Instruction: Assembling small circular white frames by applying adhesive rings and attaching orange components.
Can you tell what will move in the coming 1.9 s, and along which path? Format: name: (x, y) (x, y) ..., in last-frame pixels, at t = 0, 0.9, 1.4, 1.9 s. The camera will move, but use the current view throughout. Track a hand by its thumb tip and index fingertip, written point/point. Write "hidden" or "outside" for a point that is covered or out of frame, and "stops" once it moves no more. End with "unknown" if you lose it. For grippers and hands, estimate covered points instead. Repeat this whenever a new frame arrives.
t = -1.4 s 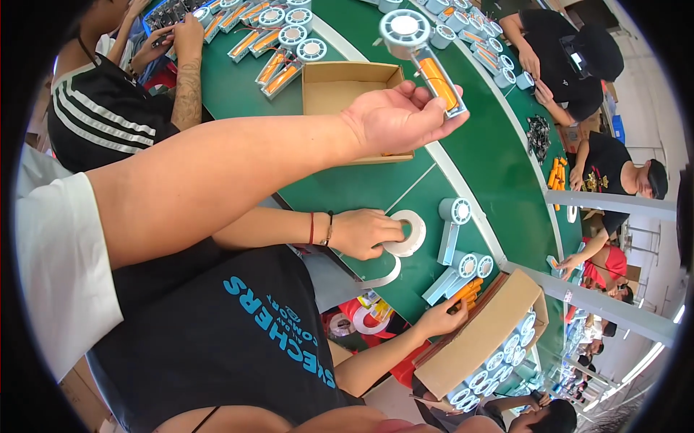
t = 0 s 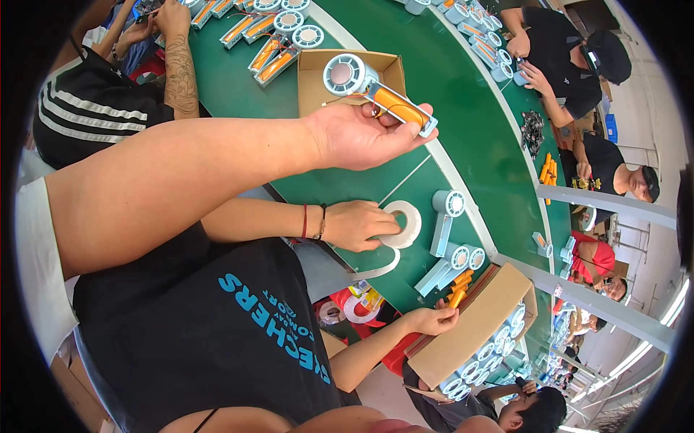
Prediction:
orange cylindrical battery: (455, 300) (436, 277) (419, 272) (408, 253)
left hand: (376, 241)/(393, 232) (382, 244)/(397, 220) (385, 233)/(400, 213) (382, 251)/(395, 230)
right hand: (455, 310)/(457, 309) (437, 287)/(451, 280) (428, 274)/(439, 268) (426, 241)/(442, 239)

